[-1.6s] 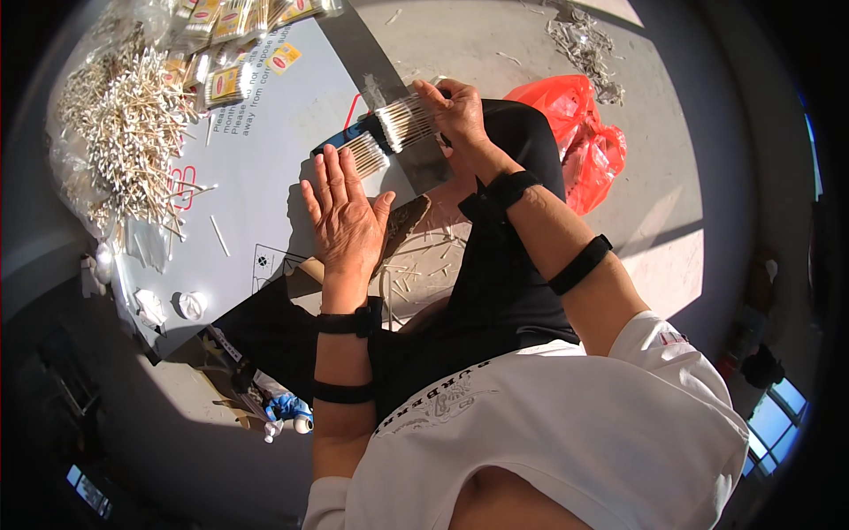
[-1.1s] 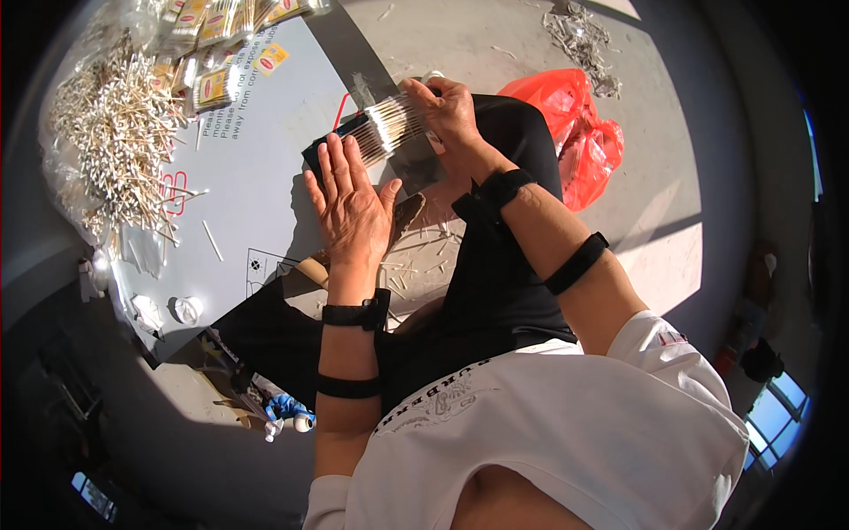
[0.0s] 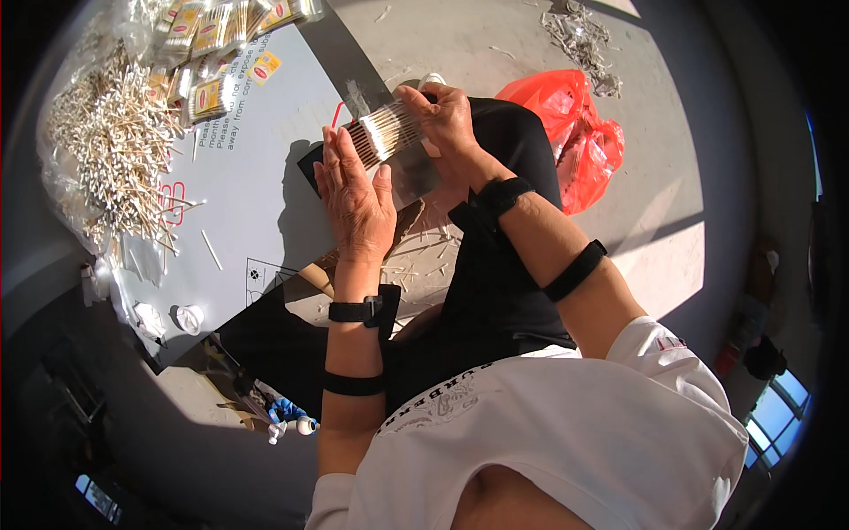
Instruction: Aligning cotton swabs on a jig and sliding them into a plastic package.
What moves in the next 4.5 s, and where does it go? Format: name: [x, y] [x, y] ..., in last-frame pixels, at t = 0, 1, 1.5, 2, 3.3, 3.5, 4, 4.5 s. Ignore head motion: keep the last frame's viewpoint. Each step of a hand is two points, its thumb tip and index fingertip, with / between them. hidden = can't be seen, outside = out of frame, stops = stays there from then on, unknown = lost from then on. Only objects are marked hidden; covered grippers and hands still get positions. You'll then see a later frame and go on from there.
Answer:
row of cotton swabs: [371, 139] [379, 134] [389, 129] stops
loose bunch of cotton swabs: hidden hidden hidden hidden hidden hidden [235, 189] [255, 184]
left hand: [385, 164]/[341, 129] [334, 134]/[321, 107] [334, 132]/[321, 107] [333, 130]/[326, 103] [236, 243]/[227, 242] [234, 247]/[223, 242] [243, 243]/[230, 231] [234, 207]/[232, 203]
right hand: [396, 90]/[409, 104] [404, 85]/[415, 110] [405, 84]/[414, 110] [405, 85]/[417, 113] [242, 188]/[248, 177] [198, 206]/[194, 181] [265, 180]/[259, 171] [281, 181]/[272, 166]

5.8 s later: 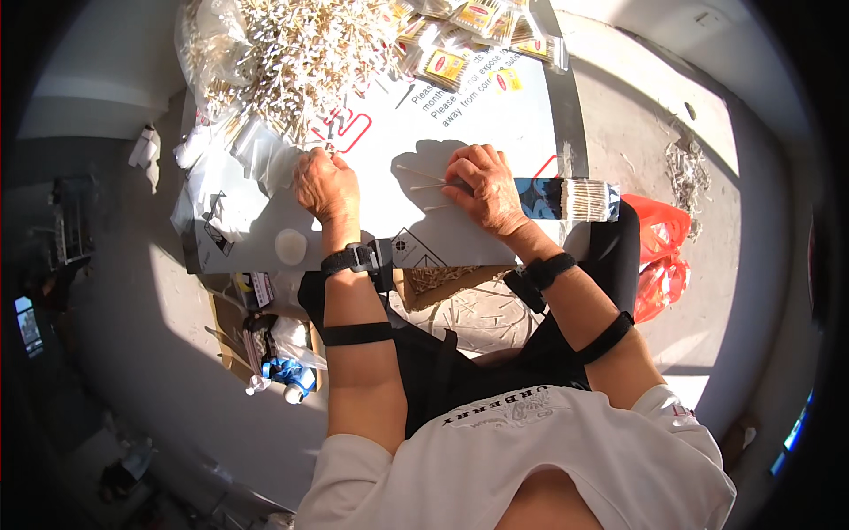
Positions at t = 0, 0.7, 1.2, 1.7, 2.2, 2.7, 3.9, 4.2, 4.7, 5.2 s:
left hand: [344, 156]/[330, 159] [335, 117]/[340, 113] [313, 140]/[314, 139] [319, 167]/[304, 172] [336, 150]/[334, 153] [405, 121]/[397, 113] [320, 133]/[328, 122] [316, 133]/[318, 128] [423, 153]/[419, 145] [372, 131]/[375, 123]

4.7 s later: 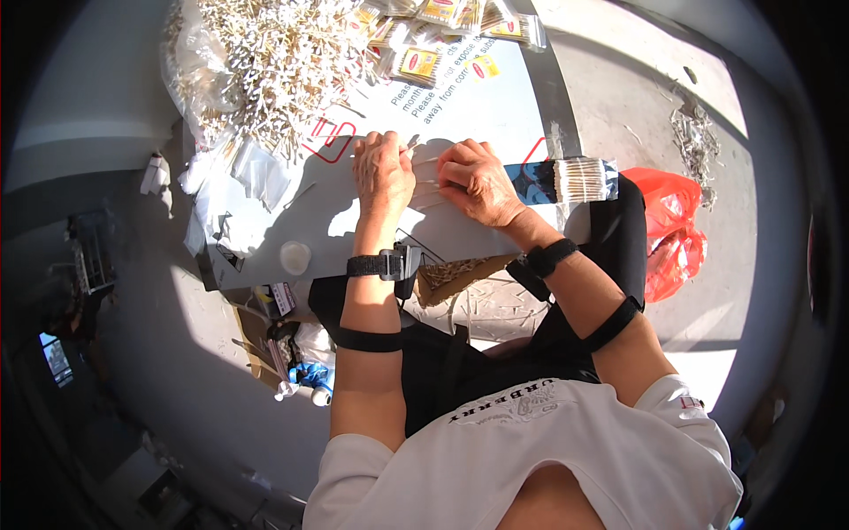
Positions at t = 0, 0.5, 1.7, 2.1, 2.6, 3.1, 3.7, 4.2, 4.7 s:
left hand: [407, 154]/[401, 147] [355, 140]/[355, 132] [383, 170]/[377, 169] [383, 244]/[375, 246] [333, 185]/[333, 184] [381, 174]/[364, 151] [346, 116]/[319, 119] [372, 113]/[373, 114] [393, 135]/[393, 125]
right hand: [448, 192]/[449, 186] [453, 200]/[453, 193] [454, 195]/[458, 189] [455, 195]/[458, 188] [454, 195]/[455, 189] [451, 198]/[451, 189] [457, 203]/[463, 187] [464, 202]/[470, 189] [462, 202]/[469, 190]

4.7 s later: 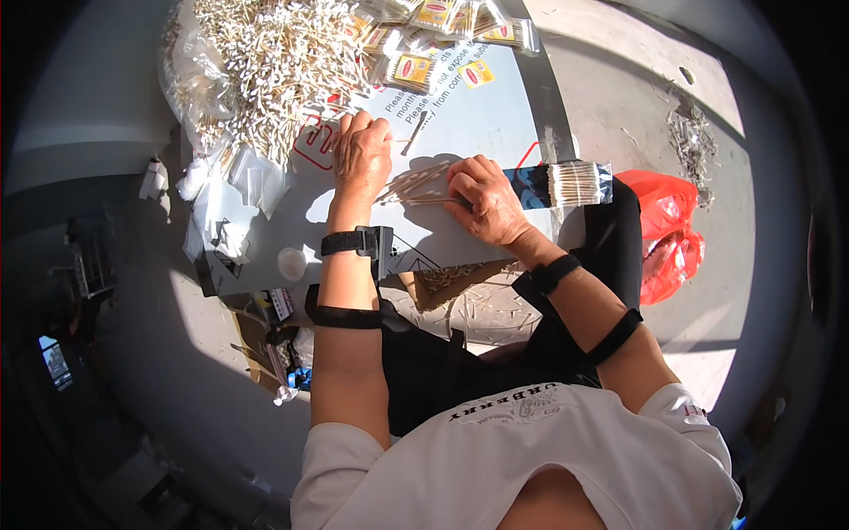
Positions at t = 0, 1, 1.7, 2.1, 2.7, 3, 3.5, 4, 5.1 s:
loose bunch of cotton swabs: [419, 185] [413, 186] [414, 187] [418, 187] [418, 187] [409, 179] [432, 184] [449, 176] [450, 196]
left hand: [385, 142]/[384, 131] [340, 210]/[339, 211] [350, 153]/[339, 136] [375, 151]/[368, 150] [374, 171]/[368, 143] [350, 183]/[345, 161] [411, 175]/[403, 159] [422, 174]/[388, 142] [429, 181]/[436, 168]
right hand: [454, 208]/[460, 196] [451, 206]/[456, 195] [454, 207]/[454, 197] [453, 206]/[455, 196] [451, 204]/[451, 194] [438, 144]/[419, 120] [449, 166]/[442, 160] [496, 149]/[490, 128] [460, 209]/[459, 199]

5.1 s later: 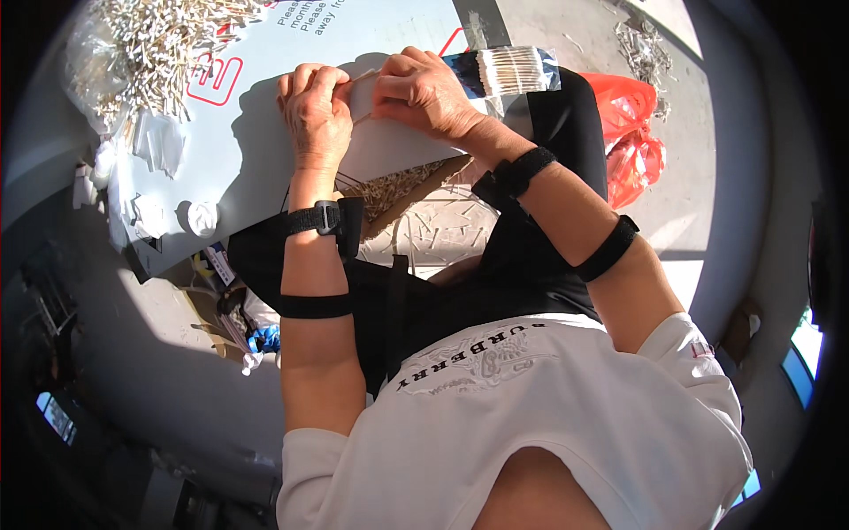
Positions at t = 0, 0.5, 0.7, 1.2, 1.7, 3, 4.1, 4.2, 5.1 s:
loose bunch of cotton swabs: [361, 97] [364, 83] [371, 88] [350, 75] [350, 75] [351, 85] [356, 61] [359, 55] [345, 57]
left hand: [340, 90]/[345, 73] [379, 75]/[358, 30] [392, 92]/[373, 43] [232, 43]/[214, 59] [254, 66]/[254, 57] [311, 58]/[291, 14] [383, 83]/[339, 35] [374, 76]/[331, 30] [343, 84]/[330, 49]
right hand: [379, 113]/[376, 101] [369, 48]/[368, 25] [364, 52]/[368, 28] [377, 57]/[382, 35] [370, 66]/[372, 39] [370, 97]/[361, 69] [407, 52]/[402, 28] [402, 44]/[397, 21] [377, 61]/[363, 44]

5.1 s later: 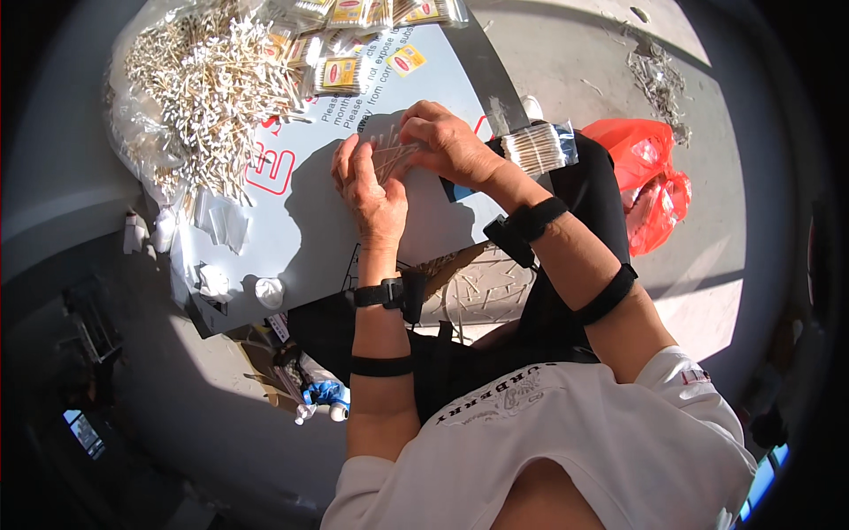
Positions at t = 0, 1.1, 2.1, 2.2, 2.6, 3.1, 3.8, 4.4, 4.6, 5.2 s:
loose bunch of cotton swabs: [390, 156] [412, 173] [419, 173] [424, 174] [418, 163] [414, 175] [427, 174] [426, 176] [428, 174] [428, 185]
left hand: [390, 174]/[375, 144] [407, 183]/[384, 144] [396, 178]/[391, 154] [421, 180]/[397, 150] [444, 167]/[379, 133] [383, 172]/[355, 148] [447, 203]/[404, 157] [430, 188]/[387, 144] [448, 203]/[406, 155] [410, 181]/[367, 153]
right hand: [418, 152]/[404, 137] [435, 167]/[431, 139] [444, 159]/[443, 145] [452, 157]/[450, 144] [449, 147]/[438, 129] [433, 147]/[420, 125] [447, 179]/[448, 172] [442, 182]/[438, 166] [450, 185]/[447, 178] [450, 160]/[442, 131]

